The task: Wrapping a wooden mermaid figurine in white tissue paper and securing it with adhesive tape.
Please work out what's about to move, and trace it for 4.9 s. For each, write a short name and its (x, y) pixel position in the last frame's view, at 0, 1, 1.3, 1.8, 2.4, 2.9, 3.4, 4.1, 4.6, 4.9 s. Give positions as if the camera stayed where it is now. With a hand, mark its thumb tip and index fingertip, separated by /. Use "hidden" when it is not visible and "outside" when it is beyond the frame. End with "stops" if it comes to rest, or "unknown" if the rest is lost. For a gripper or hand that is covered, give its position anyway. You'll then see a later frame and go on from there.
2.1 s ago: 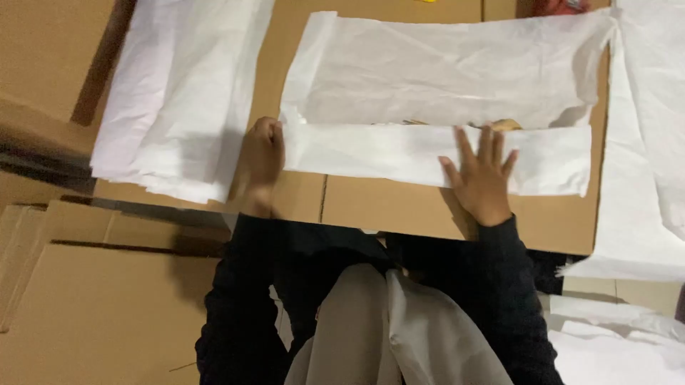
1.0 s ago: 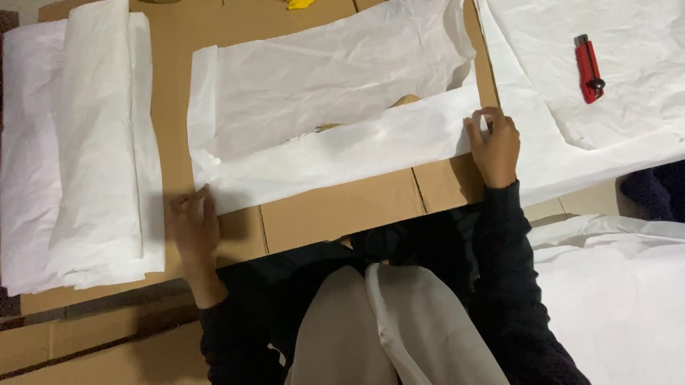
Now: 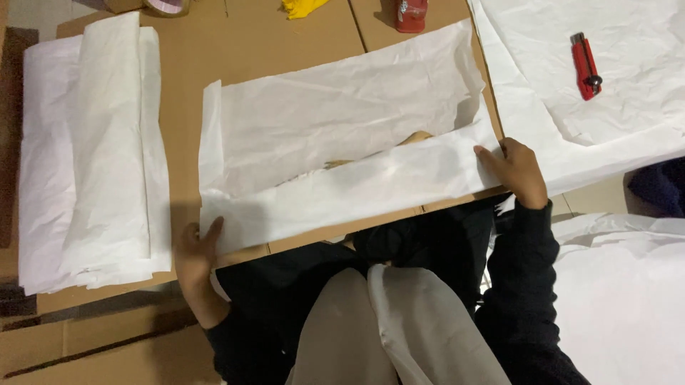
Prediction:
white tissue paper wrapping sheet: (345, 148) (343, 160) (341, 159) (337, 159) (340, 160) (337, 160) (339, 150) stops
left hand: (219, 222)/(204, 231) (225, 237)/(207, 216) (223, 237)/(208, 217) (225, 238)/(209, 218) (222, 233)/(205, 211) (208, 233)/(196, 215) (188, 226)/(198, 202) (207, 215)/(202, 188) (209, 227)/(212, 184) (217, 220)/(212, 199)
right hand: (480, 150)/(496, 153) (466, 124)/(469, 98) (442, 116)/(450, 81) (414, 70)/(432, 41) (496, 166)/(474, 155) (491, 198)/(471, 162) (489, 170)/(470, 155) (475, 190)/(467, 164) (483, 187)/(468, 160) (474, 191)/(473, 157)

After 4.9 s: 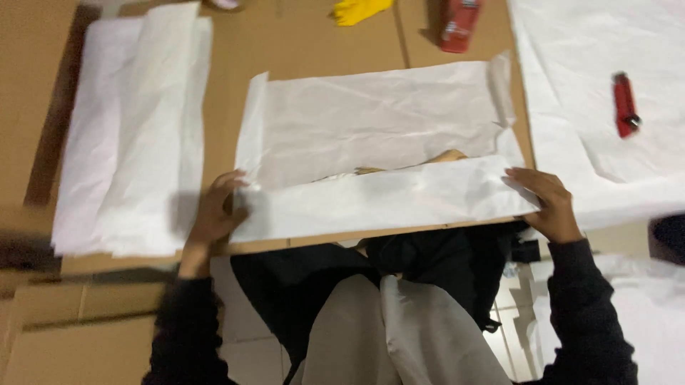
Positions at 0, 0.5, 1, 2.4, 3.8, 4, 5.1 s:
white tissue paper wrapping sheet: (380, 156) (386, 156) (384, 135) (383, 131) (375, 125) stops
left hand: (250, 207)/(248, 186) (237, 201)/(248, 185) (233, 185)/(250, 176) (247, 178)/(241, 181) (246, 132)/(241, 143) (242, 126)/(240, 140) (250, 108)/(255, 104)
right hand: (504, 212)/(508, 178) (518, 188)/(517, 169) (519, 145)/(521, 135) (510, 137)/(509, 119) (511, 102)/(507, 110) (503, 90)/(504, 98) (496, 88)/(499, 95)

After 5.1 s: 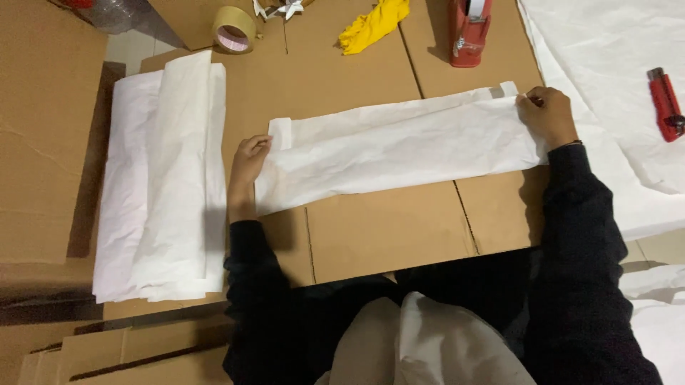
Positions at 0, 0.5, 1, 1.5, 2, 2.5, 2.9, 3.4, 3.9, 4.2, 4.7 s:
white tissue paper wrapping sheet: (394, 145) (401, 147) (393, 145) (394, 151) (395, 151) (395, 149) (401, 149) (403, 156) stops
left hand: (269, 143)/(273, 138) (273, 133)/(269, 136) (266, 125)/(256, 118) (265, 127)/(258, 115) (279, 142)/(271, 131) (280, 149)/(275, 140) (276, 153)/(274, 152) (267, 156)/(268, 158) (277, 157)/(268, 154) (272, 154)/(271, 155) (270, 165)/(266, 152)
right hand: (519, 98)/(524, 104) (528, 95)/(531, 105) (527, 91)/(530, 100) (535, 97)/(536, 100) (508, 105)/(531, 98) (507, 109)/(522, 93) (524, 97)/(524, 90) (542, 115)/(537, 109) (525, 111)/(527, 108) stops

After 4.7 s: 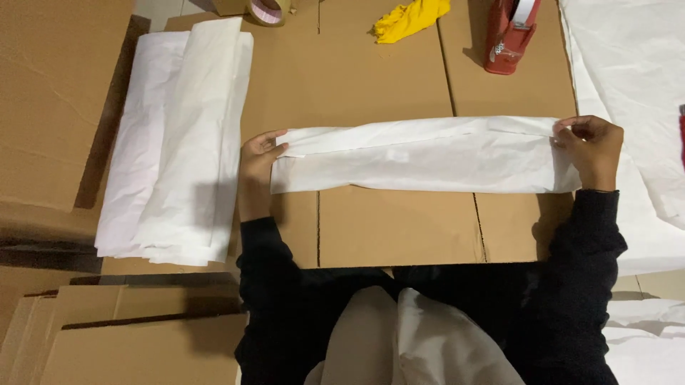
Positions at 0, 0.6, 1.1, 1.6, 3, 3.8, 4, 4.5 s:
white tissue paper wrapping sheet: (426, 155) (420, 157) (417, 156) (421, 157) (419, 155) (413, 157) stops
left hand: (289, 145)/(287, 131) (288, 147)/(287, 133) (377, 126)/(374, 89) (413, 148)/(429, 131) (443, 174)/(426, 138) (443, 175)/(426, 139) (443, 177)/(427, 139) (443, 183)/(429, 144)
right hand: (556, 126)/(559, 126) (555, 130)/(558, 130) (553, 132)/(553, 127) (555, 134)/(553, 127) (532, 8)/(545, 28) (529, 17)/(539, 27) (524, 27)/(529, 46) (524, 38)/(528, 53)

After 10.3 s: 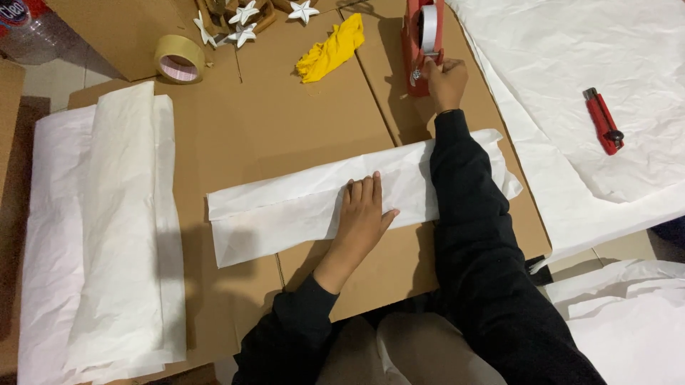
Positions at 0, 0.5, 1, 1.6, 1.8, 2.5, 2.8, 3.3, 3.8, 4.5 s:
piece of clear adhesive tape: hidden hidden hidden hidden hidden hidden (426, 60) (425, 69) (438, 71) (352, 170)
left hand: (398, 209)/(376, 173) (397, 209)/(376, 172) (397, 208)/(375, 173) (398, 208)/(376, 172) (398, 208)/(377, 172) (397, 212)/(375, 177) (397, 212)/(375, 177) (398, 212)/(374, 177) (393, 209)/(374, 173) (342, 179)/(347, 163)
right hand: (429, 59)/(435, 77) (429, 58)/(426, 71) (430, 61)/(442, 79) (431, 58)/(431, 75) (430, 55)/(439, 64) (427, 63)/(432, 80) (424, 62)/(432, 69) (436, 67)/(440, 68) (435, 69)/(436, 82) (357, 172)/(366, 179)

